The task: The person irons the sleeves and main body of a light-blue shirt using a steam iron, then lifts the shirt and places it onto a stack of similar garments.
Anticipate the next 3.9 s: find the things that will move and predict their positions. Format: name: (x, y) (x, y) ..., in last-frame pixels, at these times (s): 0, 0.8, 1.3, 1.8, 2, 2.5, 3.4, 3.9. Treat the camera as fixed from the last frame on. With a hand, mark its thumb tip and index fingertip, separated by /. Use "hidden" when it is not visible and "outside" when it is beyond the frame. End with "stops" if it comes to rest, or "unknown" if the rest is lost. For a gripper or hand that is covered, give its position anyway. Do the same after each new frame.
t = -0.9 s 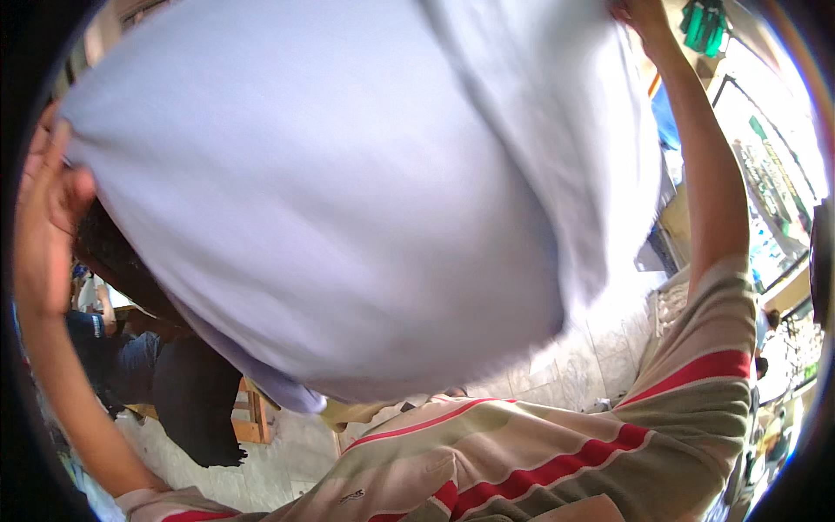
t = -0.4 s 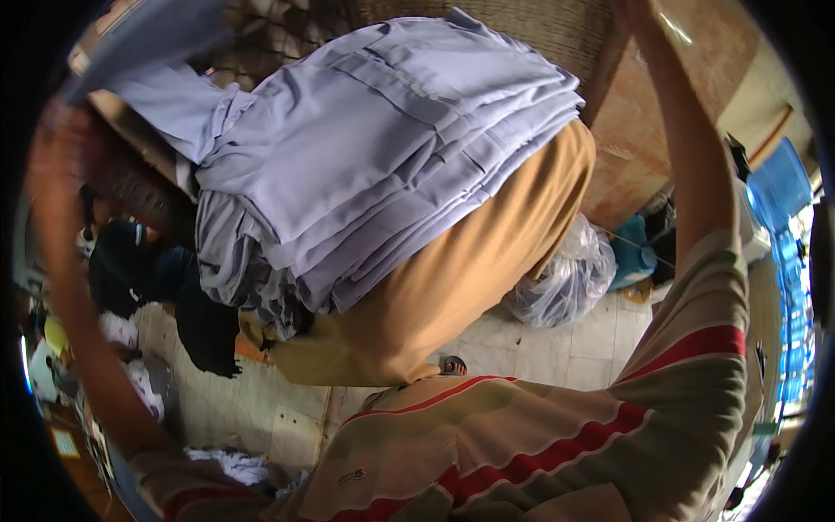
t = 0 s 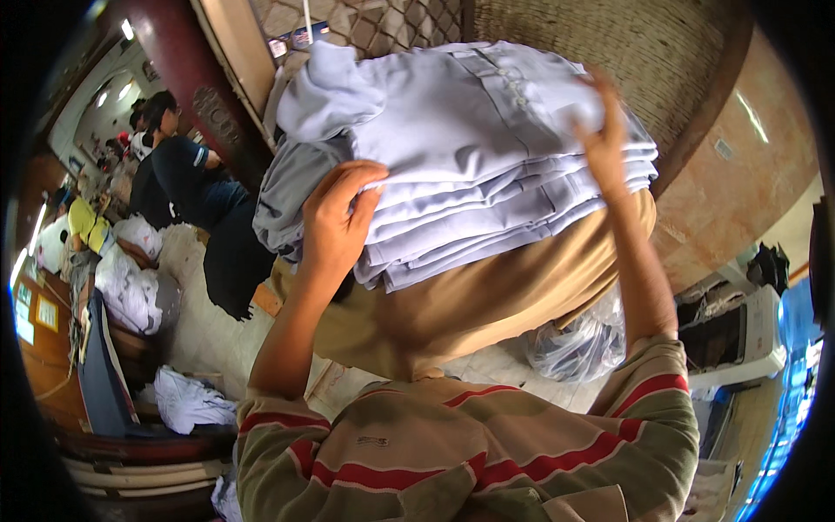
pressed light-blue shirt: (457, 115) (443, 105) (472, 90) (472, 90) (472, 90) hidden hidden hidden
wrinkled light-blue shirt: (189, 398) (189, 398) (189, 398) (189, 398) (189, 398) (186, 396) (112, 361) (94, 367)
left hand: (374, 185)/(380, 172) (252, 51)/(254, 32) (276, 325)/(267, 315) (281, 437)/(284, 437) (247, 416)/(251, 415) (192, 395)/(190, 400) (95, 358)/(99, 358) (60, 389)/(63, 393)
right hand: (571, 122)/(580, 84) (435, 80)/(429, 80) (536, 184)/(517, 149) (269, 331)/(273, 326) (283, 346)/(287, 344) (225, 294)/(228, 295) (149, 315)/(151, 318) (149, 283)/(152, 285)

